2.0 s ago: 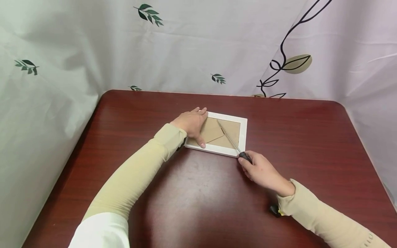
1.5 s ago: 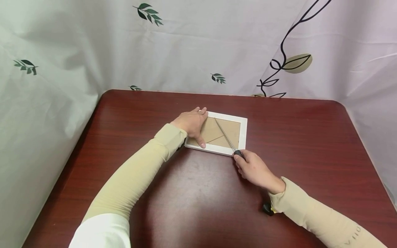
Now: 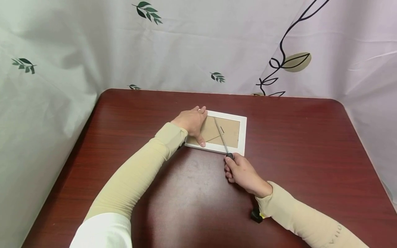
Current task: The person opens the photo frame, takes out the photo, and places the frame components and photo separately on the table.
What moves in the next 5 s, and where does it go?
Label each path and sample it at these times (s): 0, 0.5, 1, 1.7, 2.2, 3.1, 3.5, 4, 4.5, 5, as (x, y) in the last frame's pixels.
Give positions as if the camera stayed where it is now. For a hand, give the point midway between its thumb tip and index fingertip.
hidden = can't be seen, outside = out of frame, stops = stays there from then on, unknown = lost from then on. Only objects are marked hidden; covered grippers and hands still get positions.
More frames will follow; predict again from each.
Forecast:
screwdriver with black and yellow handle: (226, 150) (222, 151) stops
right hand: (223, 161) (218, 163) (213, 163) stops

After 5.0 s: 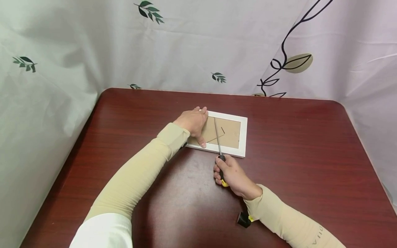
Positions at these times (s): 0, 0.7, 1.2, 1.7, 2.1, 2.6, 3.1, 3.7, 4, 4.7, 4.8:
screwdriver with black and yellow handle: (220, 152) (220, 151) (221, 150) (220, 151) (221, 151) (227, 149) (249, 142) (280, 144) (289, 145) (308, 146) (308, 145)
right hand: (214, 162) (214, 161) (214, 160) (214, 161) (216, 162) (223, 160) (247, 150) (279, 151) (291, 151) (310, 154) (311, 154)

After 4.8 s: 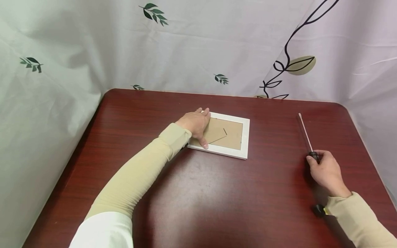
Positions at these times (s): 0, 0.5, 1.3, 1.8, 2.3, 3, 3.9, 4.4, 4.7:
right hand: (314, 156) (318, 157) (318, 157) (317, 156) (318, 155) (251, 158) (239, 158) (241, 151) (241, 148)

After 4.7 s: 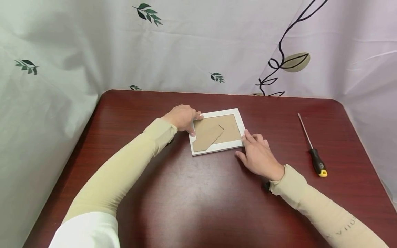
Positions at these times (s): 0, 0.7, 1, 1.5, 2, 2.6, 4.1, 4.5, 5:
left hand: (196, 127) (196, 132) (194, 139) (196, 144) (203, 150) (211, 153) (203, 151) (201, 152) (203, 146)
right hand: (238, 145) (242, 138) (241, 134) (240, 128) (236, 122) (232, 118) (230, 105) stops

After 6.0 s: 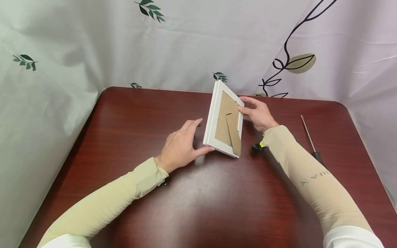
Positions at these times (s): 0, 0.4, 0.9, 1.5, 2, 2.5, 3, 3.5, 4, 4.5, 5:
white photo frame: (225, 121) (224, 122) (224, 124) (221, 121) (223, 119) (228, 119) (226, 114) (227, 111) (226, 117) (226, 120) (225, 124)
photo of a potted plant: hidden hidden hidden hidden hidden hidden (226, 115) (225, 112) (225, 117) (225, 120) (224, 123)
left hand: (204, 134) (212, 141) (215, 148) (215, 140) (225, 143) (220, 140) (218, 134) (213, 127) (210, 128) (208, 129) (207, 131)
right hand: (236, 102) (234, 104) (232, 105) (227, 103) (225, 102) (226, 105) (231, 100) (250, 96) (238, 112) (236, 120) (235, 126)

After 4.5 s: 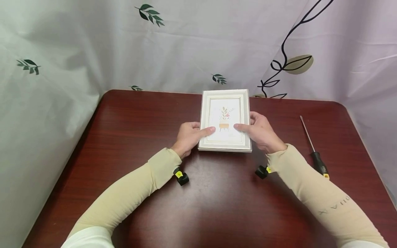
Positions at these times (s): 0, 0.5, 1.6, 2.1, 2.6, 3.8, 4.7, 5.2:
white photo frame: (225, 121) (224, 125) (224, 128) (222, 128) (223, 128) (211, 123) (174, 118) (158, 119)
photo of a potted plant: (225, 121) (224, 124) (222, 129) stops
left hand: (208, 130) (206, 132) (205, 137) (203, 137) (204, 137) (192, 130) (151, 123) (135, 122)
right hand: (235, 120) (234, 127) (234, 132) (233, 133) (234, 133) (224, 120) (188, 114) (169, 119)

